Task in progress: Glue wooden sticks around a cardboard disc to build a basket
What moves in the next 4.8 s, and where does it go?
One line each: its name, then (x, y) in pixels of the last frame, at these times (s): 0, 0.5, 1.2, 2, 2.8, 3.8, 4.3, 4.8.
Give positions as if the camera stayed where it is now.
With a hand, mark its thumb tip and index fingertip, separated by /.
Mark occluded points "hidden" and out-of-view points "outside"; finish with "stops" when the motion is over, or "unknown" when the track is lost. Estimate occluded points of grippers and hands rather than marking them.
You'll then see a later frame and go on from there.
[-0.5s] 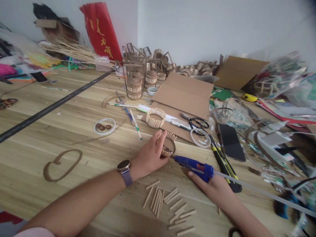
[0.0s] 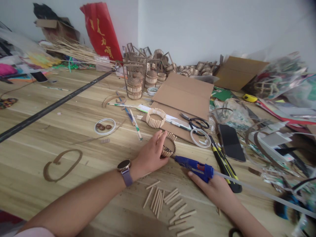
blue hot glue gun: (197, 167) (199, 167) (199, 157) (197, 155) stops
short wooden stick: (171, 194) (171, 194) (171, 194) hidden (178, 171) (172, 153) stops
right hand: (189, 172)/(184, 168) (189, 170)/(185, 167) (195, 160)/(195, 167) (170, 195)/(171, 198) (183, 172)/(171, 169) (176, 154)/(174, 157) stops

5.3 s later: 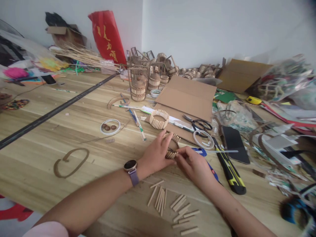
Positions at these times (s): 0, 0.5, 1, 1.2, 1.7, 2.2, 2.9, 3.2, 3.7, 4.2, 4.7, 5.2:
blue hot glue gun: (200, 154) (200, 156) (199, 157) (199, 157) (211, 152) (216, 162) (204, 164) (203, 165) (202, 165) (201, 165) (201, 166) (200, 168)
left hand: (174, 161)/(174, 133) (171, 157)/(171, 132) (173, 162)/(171, 133) (170, 156)/(170, 132) stops
right hand: (178, 155)/(177, 157) (184, 152)/(181, 145) (201, 165)/(204, 166) (201, 166)/(201, 165) (207, 164)/(207, 162) (201, 166)/(200, 167) (195, 167)/(190, 165) (194, 167)/(190, 166) (193, 168)/(189, 166) (193, 168)/(190, 166) (193, 169)/(190, 168) (192, 170)/(197, 174)

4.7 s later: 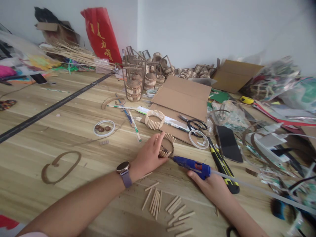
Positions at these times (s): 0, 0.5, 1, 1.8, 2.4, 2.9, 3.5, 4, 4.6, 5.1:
blue hot glue gun: (196, 167) (194, 169) (197, 156) (194, 153) (194, 153) (194, 153) (194, 153) (194, 153) (194, 153) (194, 156)
short wooden stick: (179, 211) (179, 211) (179, 211) (178, 210) (178, 170) (171, 158) (170, 155) stops
right hand: (188, 170)/(185, 168) (187, 170)/(192, 175) (195, 159)/(192, 165) (175, 203)/(176, 211) (181, 168)/(178, 171) (177, 157)/(173, 159) (175, 156)/(171, 157) (175, 156)/(171, 157) (174, 156)/(170, 155) (196, 161)/(198, 164)

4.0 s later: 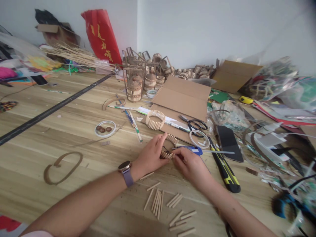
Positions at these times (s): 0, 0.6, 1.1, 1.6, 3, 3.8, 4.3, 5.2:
blue hot glue gun: (196, 152) (196, 152) (195, 156) (197, 152) (199, 165) (196, 166) stops
right hand: (176, 156)/(172, 157) (175, 156)/(171, 155) (197, 160)/(199, 163) (197, 161)/(198, 160) (190, 168)/(185, 165) (188, 169)/(184, 166) stops

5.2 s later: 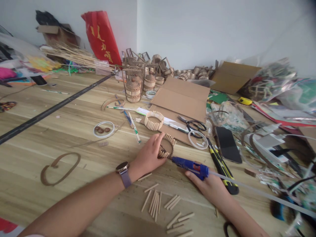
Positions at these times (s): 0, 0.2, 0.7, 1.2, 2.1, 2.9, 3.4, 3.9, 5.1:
blue hot glue gun: (193, 167) (193, 167) (193, 167) (193, 167) (193, 167) (194, 156) (192, 154) stops
short wooden stick: (170, 201) (170, 201) (170, 201) (170, 201) (170, 201) (170, 201) (168, 200) (173, 184) (167, 155)
right hand: (186, 171)/(183, 167) (186, 171)/(183, 168) (186, 171)/(184, 169) (186, 171)/(184, 168) (186, 171)/(184, 169) (193, 161)/(192, 162) (171, 202)/(169, 205) (177, 188)/(170, 188) (172, 156)/(168, 158)

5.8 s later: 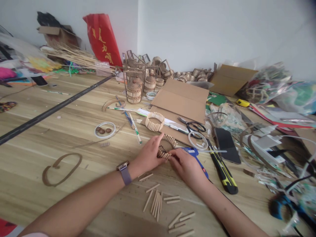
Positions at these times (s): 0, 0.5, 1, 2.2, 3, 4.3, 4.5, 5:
blue hot glue gun: (193, 154) (193, 154) hidden (192, 156) (198, 156) (195, 168) stops
right hand: (171, 156)/(168, 157) (171, 156)/(170, 156) (172, 155)/(171, 156) (191, 162)/(194, 164) (198, 164)/(194, 163) (185, 172)/(181, 166) stops

